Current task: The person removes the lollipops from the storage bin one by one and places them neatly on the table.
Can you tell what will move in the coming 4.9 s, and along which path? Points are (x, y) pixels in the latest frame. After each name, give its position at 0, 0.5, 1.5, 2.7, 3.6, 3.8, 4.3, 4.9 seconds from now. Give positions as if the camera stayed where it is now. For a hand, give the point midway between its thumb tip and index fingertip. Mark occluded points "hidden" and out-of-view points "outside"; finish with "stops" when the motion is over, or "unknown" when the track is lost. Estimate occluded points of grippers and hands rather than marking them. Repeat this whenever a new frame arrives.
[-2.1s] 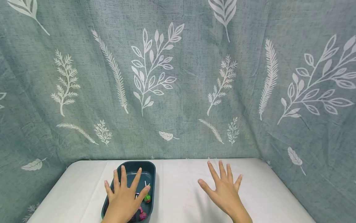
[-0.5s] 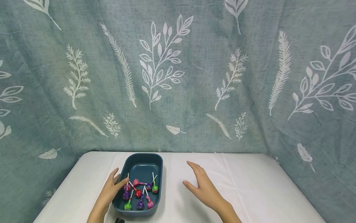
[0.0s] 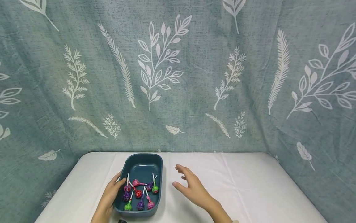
purple lollipop: (141, 204) (141, 204) (141, 204) hidden (140, 185) (143, 185) (154, 179) (169, 173)
right hand: (178, 170) (167, 172) (144, 198) (143, 201) (143, 182) (147, 180) (159, 174) (174, 167)

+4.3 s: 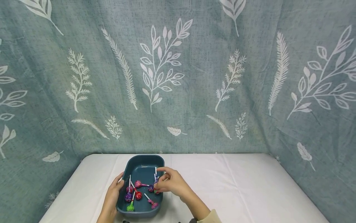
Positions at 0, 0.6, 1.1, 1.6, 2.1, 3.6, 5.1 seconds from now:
purple lollipop: (156, 180) (171, 174) (179, 176) (183, 177) (184, 179) (186, 183) (187, 187)
right hand: (161, 174) (175, 168) (182, 170) (186, 174) (186, 177) (189, 182) (189, 175)

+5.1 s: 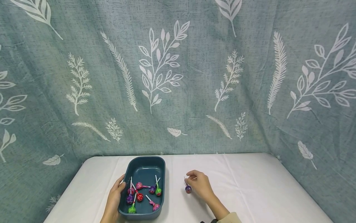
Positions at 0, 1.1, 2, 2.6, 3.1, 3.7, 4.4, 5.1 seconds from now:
right hand: (190, 175) (163, 169) (149, 175) (147, 183) (146, 189) (145, 193) (147, 196) (145, 193)

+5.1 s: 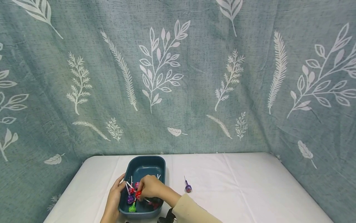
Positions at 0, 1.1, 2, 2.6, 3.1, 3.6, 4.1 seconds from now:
red lollipop: (138, 195) (142, 188) (152, 181) (163, 178) (175, 178) (184, 178) (195, 180)
right hand: (145, 193) (147, 188) (157, 180) (168, 178) (179, 176) (187, 176) (198, 178)

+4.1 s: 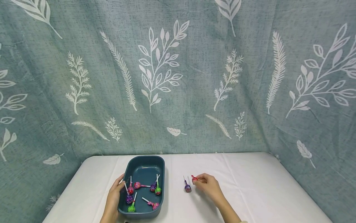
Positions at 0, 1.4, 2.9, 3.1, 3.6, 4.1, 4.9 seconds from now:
red lollipop: (195, 180) (194, 186) stops
right hand: (197, 177) (198, 184) (198, 183) (198, 183) (200, 181) (198, 176) (173, 176)

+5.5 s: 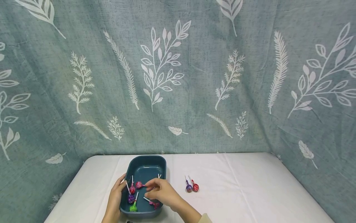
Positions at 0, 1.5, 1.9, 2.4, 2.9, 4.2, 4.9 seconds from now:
green lollipop: (133, 208) (133, 208) (133, 209) (132, 205) (131, 204) (138, 192) (146, 189)
right hand: (150, 188) (139, 199) (139, 204) (139, 207) (138, 207) (143, 191) (149, 188)

